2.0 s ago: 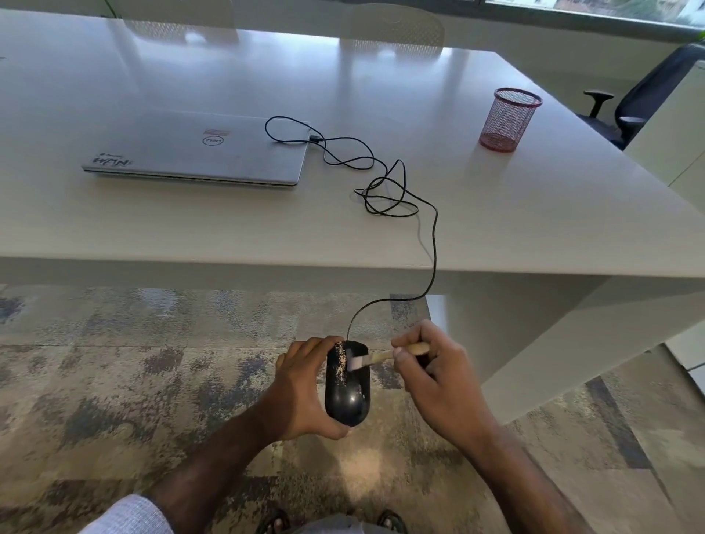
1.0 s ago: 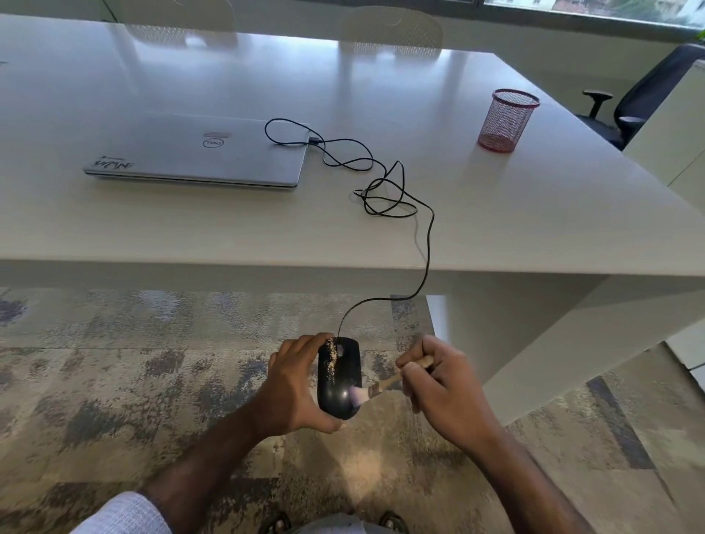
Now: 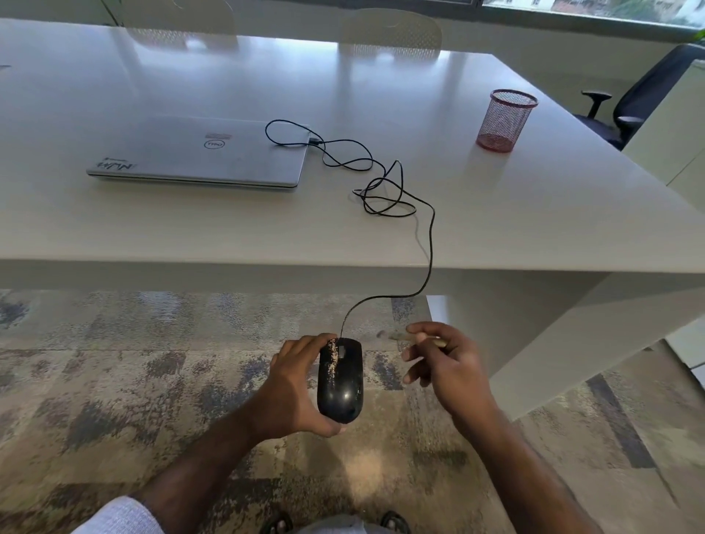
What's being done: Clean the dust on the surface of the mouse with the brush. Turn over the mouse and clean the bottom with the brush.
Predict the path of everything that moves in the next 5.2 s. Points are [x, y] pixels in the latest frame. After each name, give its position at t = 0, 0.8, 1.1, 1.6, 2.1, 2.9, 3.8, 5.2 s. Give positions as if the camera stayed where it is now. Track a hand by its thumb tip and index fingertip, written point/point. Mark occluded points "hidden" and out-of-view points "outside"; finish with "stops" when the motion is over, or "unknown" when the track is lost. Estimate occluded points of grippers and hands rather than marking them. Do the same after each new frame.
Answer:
black wired computer mouse: [340, 380] [358, 374] [354, 366] [345, 369] [334, 360] [327, 344] [332, 342] [332, 342]
small wooden-handled brush: [412, 338] [402, 365] [402, 368] [394, 375] [409, 361] [403, 363] [400, 365] [404, 358]
left hand: [343, 432]/[335, 335] [339, 428]/[336, 337] [361, 428]/[320, 344] [348, 403]/[329, 348] [340, 393]/[323, 349] [335, 369]/[320, 338] [338, 364]/[327, 336] [342, 363]/[329, 333]
right hand: [419, 336]/[408, 332] [381, 357]/[383, 354] [380, 366]/[385, 357] [372, 370]/[376, 360] [414, 355]/[398, 351] [406, 370]/[398, 360] stops

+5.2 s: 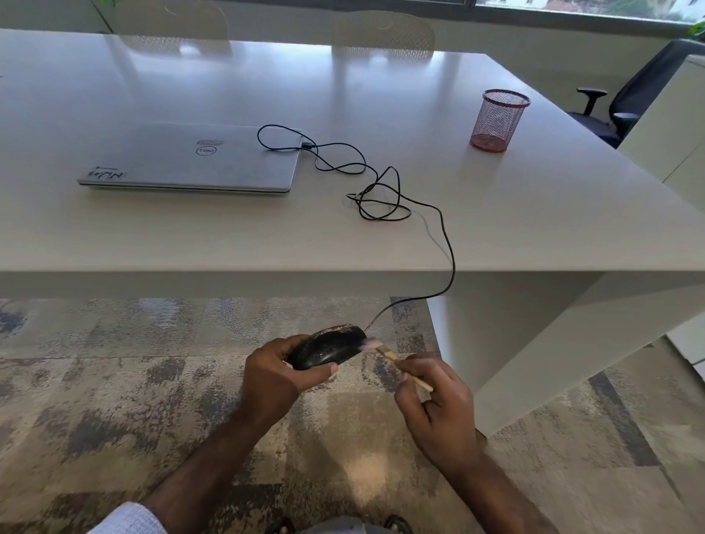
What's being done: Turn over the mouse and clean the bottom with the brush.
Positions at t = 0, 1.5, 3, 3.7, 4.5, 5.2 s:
black wired computer mouse: [327, 348] [334, 344] [334, 359] stops
small wooden-handled brush: [399, 363] [375, 374] [350, 369] [399, 328] [394, 341] [406, 353]
left hand: [337, 369]/[324, 338] [341, 371]/[328, 336] [341, 390]/[320, 340] [335, 395]/[316, 342] stops
right hand: [405, 374]/[396, 368] [383, 378]/[374, 372] [354, 368]/[346, 372] [405, 323]/[398, 332] [399, 339]/[392, 345] [412, 350]/[410, 360]

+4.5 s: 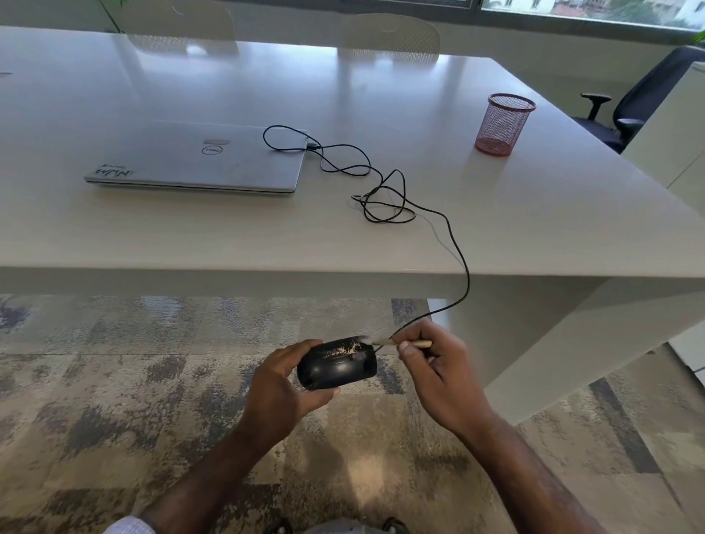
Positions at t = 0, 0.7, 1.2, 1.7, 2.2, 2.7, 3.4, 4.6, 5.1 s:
small wooden-handled brush: [397, 342] [409, 355] [420, 345] [403, 352] [394, 352] [402, 341] [389, 338] [392, 328] [393, 327]
left hand: [335, 396]/[321, 342] [335, 398]/[319, 343] [333, 398]/[317, 344] [335, 397]/[318, 342] [337, 397]/[322, 341] [336, 402]/[322, 347] [338, 408]/[324, 350] stops
right hand: [402, 341]/[395, 347] [415, 352]/[412, 362] [417, 362]/[412, 361] [406, 357]/[402, 365] [406, 350]/[399, 359] [409, 340]/[401, 347] [396, 333]/[389, 337] [396, 320]/[398, 332] [400, 312]/[400, 324]

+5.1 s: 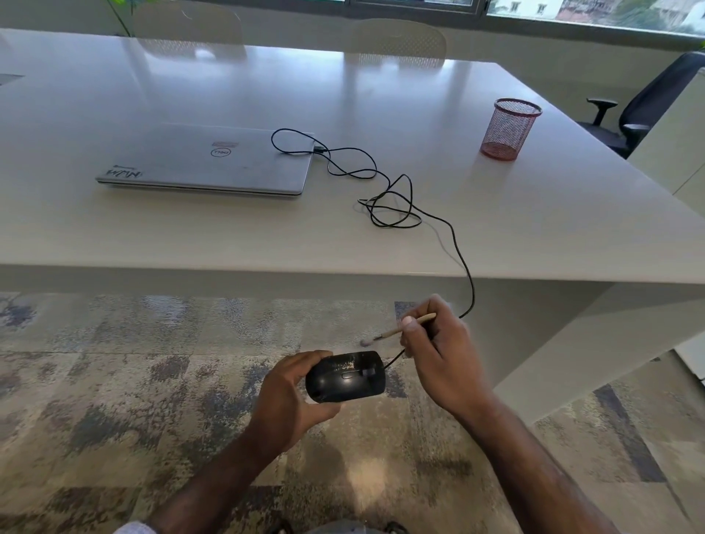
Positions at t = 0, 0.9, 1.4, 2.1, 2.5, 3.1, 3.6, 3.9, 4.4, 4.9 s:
small wooden-handled brush: [399, 329] [402, 349] [395, 354] [408, 350] [402, 353] [400, 357] [401, 358] [406, 351] [402, 350] [400, 347]
left hand: [339, 412]/[331, 355] [341, 412]/[332, 354] [340, 407]/[330, 353] [343, 399]/[330, 349] [342, 400]/[327, 350] [345, 401]/[332, 351] [344, 400]/[329, 349] [340, 398]/[327, 348] [342, 397]/[327, 348] [344, 403]/[330, 354]
right hand: [406, 314]/[405, 326] [405, 334]/[407, 345] [404, 340]/[403, 350] [408, 341]/[409, 352] [411, 344]/[410, 353] [404, 350]/[404, 359] [399, 352]/[400, 361] [417, 339]/[414, 349] [407, 340]/[407, 352] [404, 340]/[404, 350]

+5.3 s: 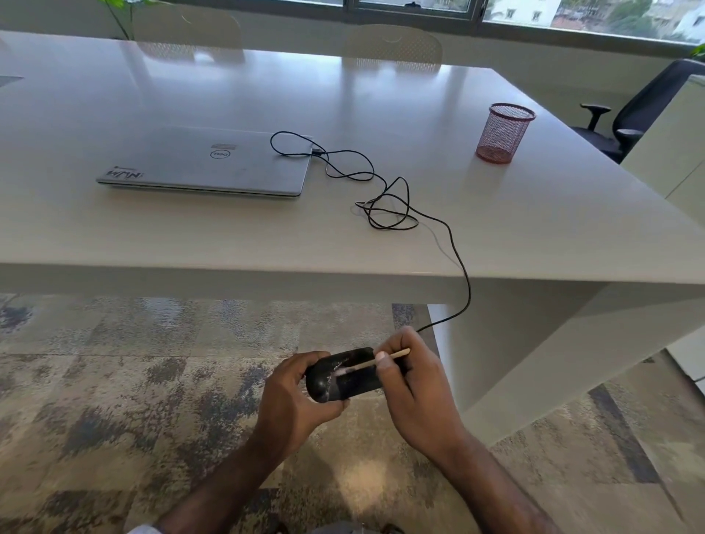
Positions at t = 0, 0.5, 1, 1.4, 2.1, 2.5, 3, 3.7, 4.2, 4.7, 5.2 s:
black wired computer mouse: [346, 374] [347, 375] [349, 378] [347, 375] [345, 377] [345, 376] [347, 379] [347, 375] [347, 373] [344, 366] [333, 359]
small wooden-handled brush: [371, 362] [362, 366] [356, 363] [380, 346] [375, 357] [402, 339] [376, 332] [357, 338] [382, 331] [369, 361] [368, 360]
left hand: [346, 407]/[333, 358] [351, 405]/[334, 357] [350, 405]/[337, 357] [346, 406]/[336, 356] [346, 407]/[335, 357] [341, 408]/[332, 358] [343, 410]/[334, 359] [351, 402]/[339, 353] [347, 404]/[337, 357] [352, 393]/[336, 351] [343, 384]/[329, 346]
right hand: [379, 351]/[379, 362] [366, 360]/[368, 370] [357, 356]/[360, 367] [380, 339]/[379, 348] [377, 351]/[371, 360] [411, 331]/[402, 335] [386, 325]/[376, 326] [362, 331]/[358, 333] [393, 314]/[387, 324] [376, 347]/[367, 354] [377, 348]/[368, 355]

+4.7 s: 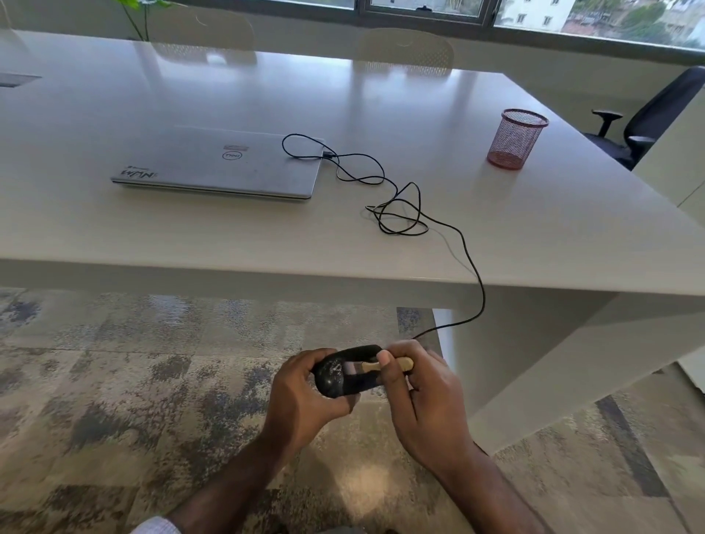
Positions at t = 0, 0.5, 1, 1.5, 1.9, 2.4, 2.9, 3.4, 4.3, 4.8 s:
black wired computer mouse: [351, 371] [341, 363] [337, 356] [338, 353] [337, 350] [339, 348] [337, 348] stops
small wooden-handled brush: [378, 367] [377, 366] [370, 363] [370, 362] [384, 355] [388, 358] [386, 369] [386, 370] [408, 367] [398, 368]
left hand: [359, 398]/[344, 355] [350, 389]/[337, 350] [342, 384]/[328, 343] [339, 381]/[326, 339] [339, 379]/[325, 339] [339, 376]/[329, 340] [340, 375]/[327, 341] [337, 371]/[324, 339] stops
right hand: [386, 353]/[376, 360] [387, 355]/[377, 361] [376, 359]/[367, 358] [378, 358]/[368, 359] [396, 352]/[382, 349] [398, 353]/[383, 354] [396, 365]/[380, 363] [395, 369]/[382, 366] [422, 366]/[404, 364] [410, 367]/[394, 366]

